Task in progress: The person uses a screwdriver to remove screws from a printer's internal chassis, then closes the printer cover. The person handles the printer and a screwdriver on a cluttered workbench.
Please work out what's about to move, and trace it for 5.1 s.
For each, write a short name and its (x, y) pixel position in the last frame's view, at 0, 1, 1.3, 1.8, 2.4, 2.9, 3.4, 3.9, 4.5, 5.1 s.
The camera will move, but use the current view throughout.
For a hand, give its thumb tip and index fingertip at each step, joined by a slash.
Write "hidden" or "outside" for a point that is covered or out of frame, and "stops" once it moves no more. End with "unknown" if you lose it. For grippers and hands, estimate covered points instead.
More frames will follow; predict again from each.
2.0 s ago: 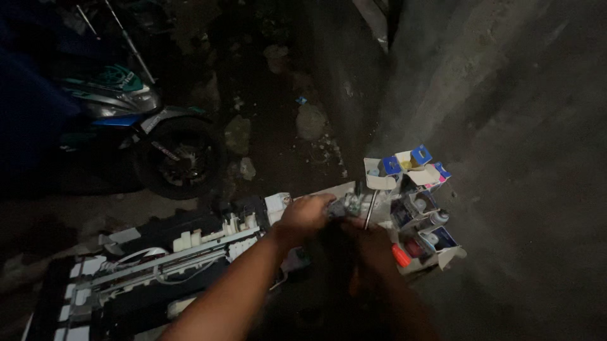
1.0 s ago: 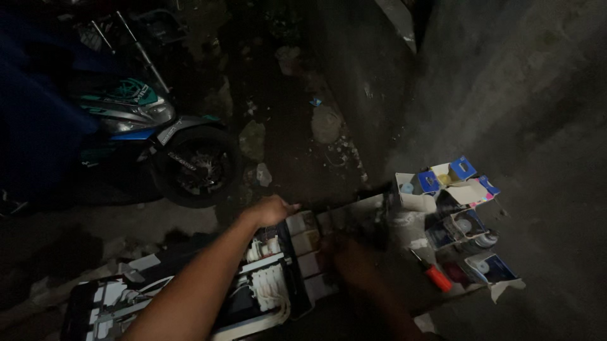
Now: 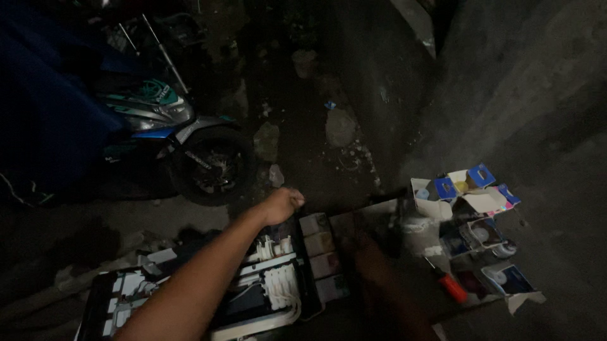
open printer chassis with ink tanks: (223, 292) (219, 290) (224, 295) (234, 299) (265, 290) (271, 279) (272, 279) (271, 274) stops
long screwdriver with orange and black handle: (360, 251) (365, 258) (367, 261) (366, 235) (342, 215) (319, 211) (316, 211) (326, 210) (327, 209) (323, 213)
left hand: (301, 203)/(303, 202) (317, 218)/(310, 211) (316, 223)/(312, 213) (311, 231)/(311, 225) (309, 239)/(314, 238) (302, 240)/(307, 235) (298, 234)/(301, 238) (293, 233)/(303, 238) (292, 229)/(303, 235) (299, 234)/(304, 234)
right hand: (343, 235)/(336, 243) (341, 246)/(348, 245) (350, 249)/(343, 248) (350, 237)/(345, 234) (334, 228)/(325, 220) (309, 232)/(306, 226) (307, 232)/(301, 228) (315, 227)/(311, 224) (311, 226)/(308, 221) (315, 230)/(317, 229)

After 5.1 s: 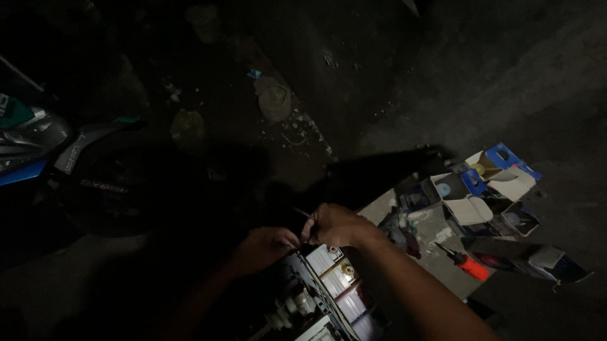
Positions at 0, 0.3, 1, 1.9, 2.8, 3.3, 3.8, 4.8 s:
open printer chassis with ink tanks: (277, 308) (280, 307) (280, 303) (276, 300) (275, 299) (271, 305) (258, 329) (236, 325)
left hand: (291, 246)/(297, 244) (291, 249)/(299, 250) (283, 251)/(302, 250) (286, 246)/(294, 248) (280, 255)/(300, 249) (276, 251)/(298, 248) (275, 246)/(295, 241) (277, 224)/(275, 215)
right hand: (313, 242)/(314, 239) (308, 247)/(305, 242) (311, 239)/(307, 239) (309, 232)/(309, 230) (314, 229)/(309, 224) (315, 227)/(312, 220) (311, 222)/(308, 212) (305, 226)/(308, 218)

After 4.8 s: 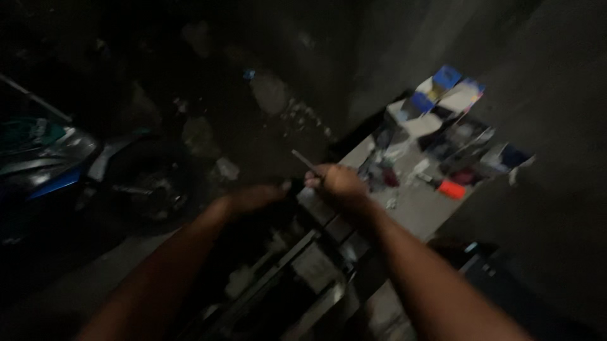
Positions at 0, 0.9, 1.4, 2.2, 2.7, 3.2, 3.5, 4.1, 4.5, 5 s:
open printer chassis with ink tanks: (261, 279) (257, 286) (258, 284) (270, 282) (274, 285) (273, 290) (273, 290) (267, 304) (258, 318) (259, 314)
long screwdriver with orange and black handle: (318, 173) (325, 178) (332, 183) (344, 187) (352, 199) (357, 199) (362, 195) (378, 193) (361, 199) (363, 203)
left hand: (285, 190)/(284, 186) (246, 243)/(243, 238) (246, 235)/(254, 225) (257, 233)/(259, 226) (258, 239)/(259, 229) (256, 238)/(263, 213) (293, 204)/(306, 191) (323, 229)/(324, 209) outside (244, 322)/(261, 308)
right hand: (308, 182)/(311, 177) (315, 182)/(322, 177) (325, 182)/(328, 172) (335, 193)/(340, 185) (343, 204)/(350, 197) (349, 202)/(352, 198) (355, 198)/(361, 191) (369, 201)/(367, 200) (354, 208)/(352, 204) (357, 209)/(358, 207)

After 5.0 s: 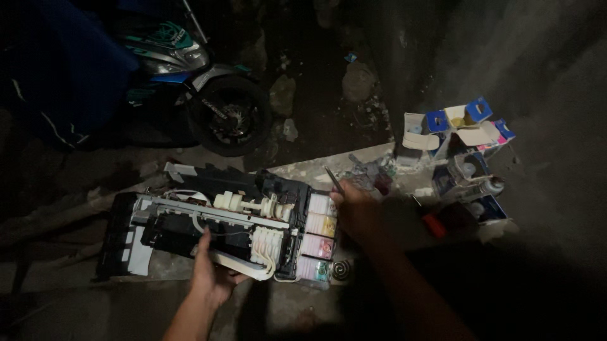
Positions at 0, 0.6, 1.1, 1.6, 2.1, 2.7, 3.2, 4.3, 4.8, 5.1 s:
open printer chassis with ink tanks: (216, 230) (220, 222) (220, 221) (220, 221) (224, 221) (225, 217) (225, 217) stops
long screwdriver with orange and black handle: (340, 191) (341, 188) (343, 188) (336, 177) (328, 177) (328, 174) (326, 182) (331, 174) stops
left hand: (204, 231)/(228, 236) (280, 192)/(281, 173) (311, 214)/(313, 199) (326, 247)/(319, 193) (333, 241)/(319, 197) (330, 246)/(318, 197) (327, 258)/(319, 206) (329, 253)/(321, 202) (328, 254)/(321, 204) (326, 257)/(320, 209)
right hand: (331, 193)/(336, 193) (327, 195)/(330, 194) (327, 196)/(326, 195) (321, 196)/(321, 194) (323, 198)/(320, 194) (322, 190)/(316, 188) (326, 196)/(323, 195) (329, 187)/(332, 184) (340, 180)/(326, 167) (326, 191)/(316, 184)

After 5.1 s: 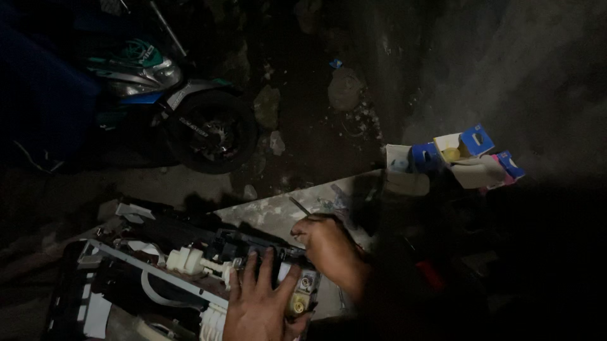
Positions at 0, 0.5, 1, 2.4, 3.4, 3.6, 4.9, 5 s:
open printer chassis with ink tanks: (182, 282) (178, 282) (179, 283) (182, 288) (184, 292) (184, 292) (168, 302) (165, 305)
long screwdriver with orange and black handle: (313, 218) (315, 221) (316, 220) (324, 219) (323, 209) stops
right hand: (304, 239)/(292, 231) (298, 246)/(291, 242) (294, 253)/(289, 247) (304, 249)/(295, 244) (308, 239)/(299, 236) (305, 239)/(298, 236) (314, 229)/(305, 228) (314, 230)/(302, 227)

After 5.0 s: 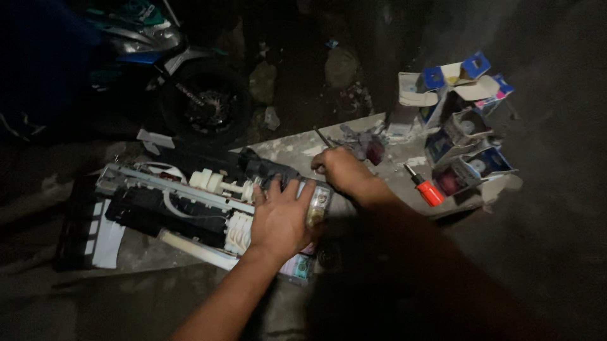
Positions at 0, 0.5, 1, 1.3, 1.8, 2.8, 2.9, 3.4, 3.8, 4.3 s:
open printer chassis with ink tanks: (193, 214) (202, 210) (209, 205) (207, 199) (203, 197) (216, 210) (219, 214) (229, 213) (227, 210) (222, 208)
right hand: (325, 168)/(313, 166) (326, 172)/(323, 170) (316, 171)/(314, 164) (319, 175)/(313, 169) (315, 183)/(310, 175) stops

